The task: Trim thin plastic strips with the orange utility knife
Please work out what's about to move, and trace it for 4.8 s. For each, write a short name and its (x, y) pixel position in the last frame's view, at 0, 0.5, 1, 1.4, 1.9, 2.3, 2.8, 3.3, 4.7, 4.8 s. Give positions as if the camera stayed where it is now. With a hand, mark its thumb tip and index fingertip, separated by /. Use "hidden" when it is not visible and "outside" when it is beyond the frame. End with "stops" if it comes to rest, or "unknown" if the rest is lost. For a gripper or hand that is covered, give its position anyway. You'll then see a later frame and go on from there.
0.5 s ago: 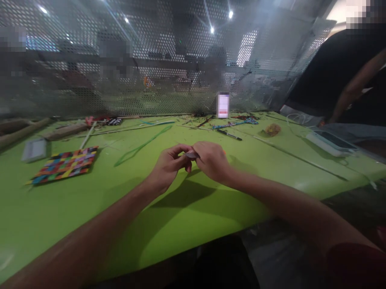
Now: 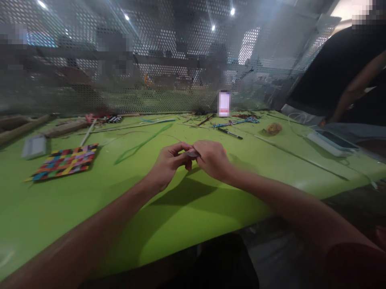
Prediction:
orange utility knife: (195, 153) (195, 154) (197, 150) (205, 147) (204, 150) (204, 149) (206, 140) (209, 137) (200, 141) (197, 142)
thin pink plastic strip: (174, 139) (175, 140) (176, 137) (180, 136) (174, 130) (173, 126) (192, 143) (200, 153) (188, 122) (190, 140)
left hand: (199, 153)/(196, 154) (198, 153)/(196, 155) (194, 148)/(193, 152) (194, 145)/(190, 153) (196, 149)/(192, 155) (198, 152)/(193, 157) (200, 169)/(199, 170) (205, 179)/(202, 179) (200, 155)/(192, 165) (199, 154)/(191, 164)
right hand: (197, 151)/(196, 155) (197, 151)/(196, 157) (198, 150)/(199, 153) (195, 149)/(191, 149) (197, 152)/(195, 153) (196, 151)/(195, 152) (201, 142)/(202, 147) (202, 134)/(201, 136) (189, 143)/(200, 151) (190, 144)/(198, 149)

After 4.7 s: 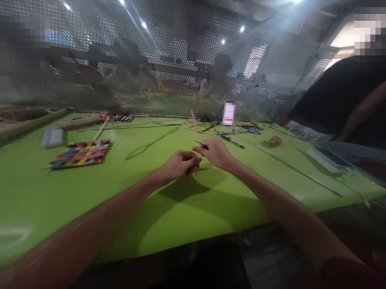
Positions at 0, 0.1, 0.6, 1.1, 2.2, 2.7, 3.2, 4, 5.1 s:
orange utility knife: (204, 146) (201, 147) (224, 129) (259, 118) (289, 126) hidden hidden hidden (233, 147)
thin pink plastic strip: (195, 128) (196, 144) (204, 140) (216, 166) (206, 149) (207, 148) (207, 148) (204, 169) (198, 144)
left hand: (205, 159)/(196, 168) (204, 158)/(195, 167) (203, 164)/(196, 173) (208, 186)/(199, 192) (203, 178)/(195, 185) (202, 179)/(195, 184) (202, 179)/(194, 184) (201, 166)/(199, 169) (175, 133)/(174, 139)
right hand: (194, 147)/(204, 156) (195, 148)/(202, 154) (208, 130)/(208, 132) (235, 120)/(240, 116) (276, 133)/(280, 132) (272, 144)/(274, 143) (277, 130)/(279, 129) unknown

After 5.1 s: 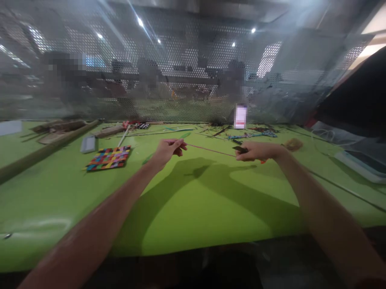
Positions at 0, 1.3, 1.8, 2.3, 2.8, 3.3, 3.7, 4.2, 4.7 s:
orange utility knife: (245, 152) (219, 147) (227, 152) (214, 170) stops
thin pink plastic strip: (209, 149) (183, 131) (181, 147) (165, 151) (169, 148) (169, 148) stops
left hand: (187, 139)/(186, 145) (204, 152)/(203, 155) (208, 154)/(209, 162) (213, 165)/(211, 170) stops
right hand: (236, 160)/(246, 159) (202, 145)/(206, 152) (210, 159)/(220, 159) (214, 166)/(215, 170) (210, 165)/(213, 171) (210, 166)/(207, 175) stops

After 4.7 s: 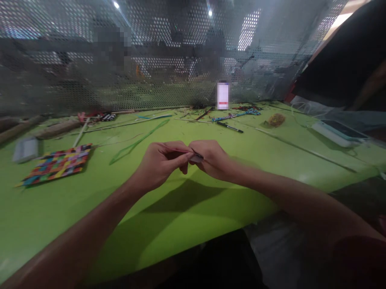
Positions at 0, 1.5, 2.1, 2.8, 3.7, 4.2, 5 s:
orange utility knife: (197, 157) (196, 159) (195, 160) (198, 151) (203, 159) (209, 153) (198, 171)
thin pink plastic strip: (136, 140) (167, 148) (166, 149) (167, 145) (157, 133) (162, 138) (167, 135)
left hand: (194, 155)/(197, 159) (197, 159)/(196, 162) (196, 160)/(195, 164) (189, 157)/(189, 157) (186, 151)/(186, 154) (187, 157)/(185, 162) (188, 169)/(191, 172)
right hand: (191, 155)/(190, 166) (190, 155)/(194, 164) (189, 159)/(192, 168) (197, 154)/(187, 154) (191, 152)/(185, 153) (192, 153)/(185, 155) (186, 158)/(189, 162)

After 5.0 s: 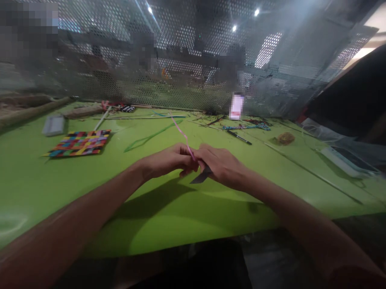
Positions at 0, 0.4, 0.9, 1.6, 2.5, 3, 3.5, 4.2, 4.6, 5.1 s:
orange utility knife: (205, 173) (219, 159) (211, 163) (207, 166) (204, 160) (210, 150) (207, 161) (213, 146) (213, 147) (237, 123)
thin pink plastic strip: (183, 135) (185, 138) (183, 139) (183, 139) (182, 135) (188, 143) (187, 145) (197, 152) (199, 156) (215, 147)
left hand: (197, 170)/(199, 174) (198, 168)/(198, 170) (197, 169)/(196, 172) (197, 168)/(200, 169) (201, 162)/(198, 166) (200, 166)/(193, 172) (198, 169)/(185, 175) (206, 167)/(196, 168) (207, 169)/(196, 173) (205, 181)/(195, 183)
right hand: (196, 159)/(198, 163) (203, 167)/(198, 164) (199, 165)/(199, 168) (198, 164)/(198, 164) (200, 162)/(199, 160) (201, 151)/(202, 155) (197, 162)/(203, 166) (197, 155)/(202, 164) (200, 150)/(208, 158) (228, 120)/(235, 128)

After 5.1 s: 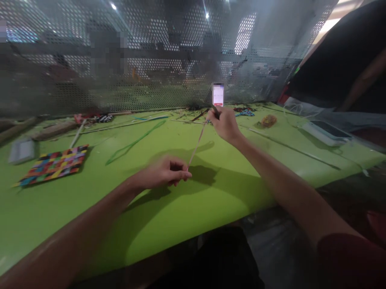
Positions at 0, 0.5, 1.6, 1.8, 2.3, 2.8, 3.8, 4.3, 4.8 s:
orange utility knife: (217, 113) (245, 101) (265, 118) (269, 121) (231, 121) (210, 130) (207, 151) (184, 161) (185, 164)
thin pink plastic strip: (198, 141) (204, 149) (162, 152) (156, 143) (154, 136) (156, 132) (154, 135) (150, 142) (150, 142)
left hand: (193, 177)/(183, 181) (184, 188)/(172, 191) (137, 172)/(129, 173) (131, 171)/(123, 171) (150, 157)/(134, 163) (184, 145)/(184, 143) (178, 164)/(180, 165) (178, 164)/(179, 166) (178, 164)/(178, 166)
right hand: (209, 112)/(216, 118) (242, 100)/(247, 104) (279, 94)/(281, 94) (262, 97)/(256, 102) (215, 121)/(219, 124) (193, 138)/(196, 138) (188, 149)/(194, 149) (185, 166)/(186, 166) (187, 165)/(187, 166)

